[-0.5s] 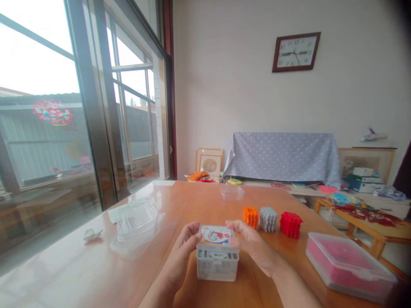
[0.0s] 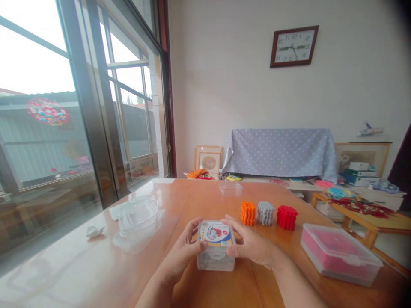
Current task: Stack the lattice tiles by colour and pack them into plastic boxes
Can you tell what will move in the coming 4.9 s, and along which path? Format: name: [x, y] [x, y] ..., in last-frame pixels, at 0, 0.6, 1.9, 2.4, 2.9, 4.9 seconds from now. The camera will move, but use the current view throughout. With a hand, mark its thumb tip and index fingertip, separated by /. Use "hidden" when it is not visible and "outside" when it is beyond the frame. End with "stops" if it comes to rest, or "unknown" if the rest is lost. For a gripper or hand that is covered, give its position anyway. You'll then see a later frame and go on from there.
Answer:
clear plastic box with cartoon-label lid: [216, 246] [215, 246] [215, 246] [238, 237] [316, 224] [339, 208]
left hand: [206, 242]/[204, 221] [208, 245]/[209, 228] [199, 230]/[204, 232] [219, 228]/[223, 228] [289, 211]/[297, 210] [321, 212]/[336, 213]
right hand: [229, 251]/[223, 222] [225, 261]/[218, 226] [225, 262]/[221, 242] [251, 247]/[245, 230] [340, 238]/[326, 228] [359, 226]/[366, 225]

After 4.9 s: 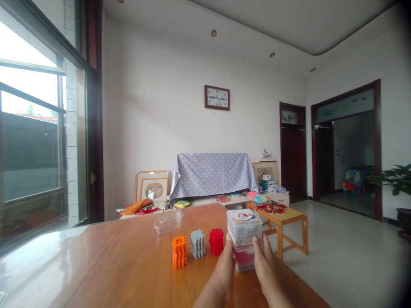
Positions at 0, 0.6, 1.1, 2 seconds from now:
left hand: [230, 237]/[243, 233] [200, 277]/[202, 284] [151, 283]/[150, 292] [146, 287]/[148, 291]
right hand: [257, 240]/[264, 235] [223, 259]/[222, 258] outside outside

